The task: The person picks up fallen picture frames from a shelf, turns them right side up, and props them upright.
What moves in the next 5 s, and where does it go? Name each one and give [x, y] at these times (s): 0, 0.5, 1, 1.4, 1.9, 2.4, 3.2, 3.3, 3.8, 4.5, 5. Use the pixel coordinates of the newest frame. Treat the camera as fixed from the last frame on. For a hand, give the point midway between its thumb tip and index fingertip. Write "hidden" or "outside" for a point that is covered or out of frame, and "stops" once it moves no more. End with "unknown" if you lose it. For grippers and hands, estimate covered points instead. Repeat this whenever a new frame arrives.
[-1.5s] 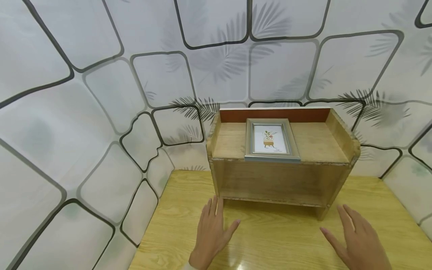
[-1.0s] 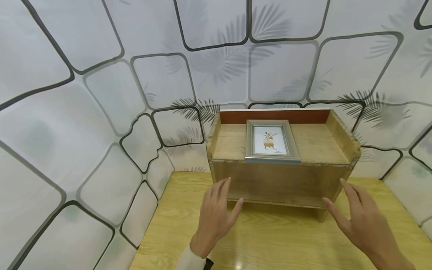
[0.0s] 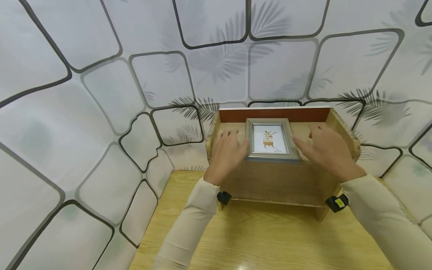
silver picture frame with plant print: [271, 140] [270, 139] [270, 139] [272, 132] [276, 122] [278, 113] stops
left hand: [243, 137] [246, 147] [247, 146] [247, 142] [253, 127] [252, 120] [254, 121] stops
right hand: [301, 134] [290, 146] [288, 143] [290, 134] [298, 123] [300, 115] [301, 116] [301, 116] [302, 110] [263, 86] [260, 88]

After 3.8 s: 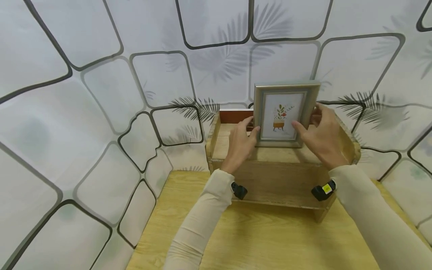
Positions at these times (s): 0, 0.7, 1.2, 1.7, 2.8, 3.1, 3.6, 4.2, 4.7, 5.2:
left hand: [256, 121] [257, 119] [257, 122] [260, 125] [269, 131] [273, 131] [277, 131] [268, 136] [272, 140] [259, 138]
right hand: [303, 112] [265, 87] [262, 89] [263, 90] [271, 93] [273, 93] [276, 93] [277, 93] [277, 94] [271, 94]

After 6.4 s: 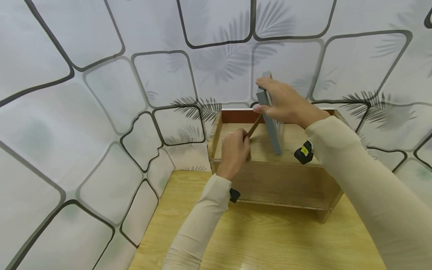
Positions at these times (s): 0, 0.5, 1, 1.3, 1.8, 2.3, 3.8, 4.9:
silver picture frame with plant print: [271, 115] [270, 116] [269, 116] [269, 115] [269, 115] [269, 116] [277, 114] [284, 113]
left hand: [248, 137] [248, 138] [255, 133] [273, 132] [276, 136] [274, 137] [262, 130] [259, 123]
right hand: [255, 95] [252, 96] [255, 82] [263, 70] [262, 77] [264, 79] [280, 78] [295, 76]

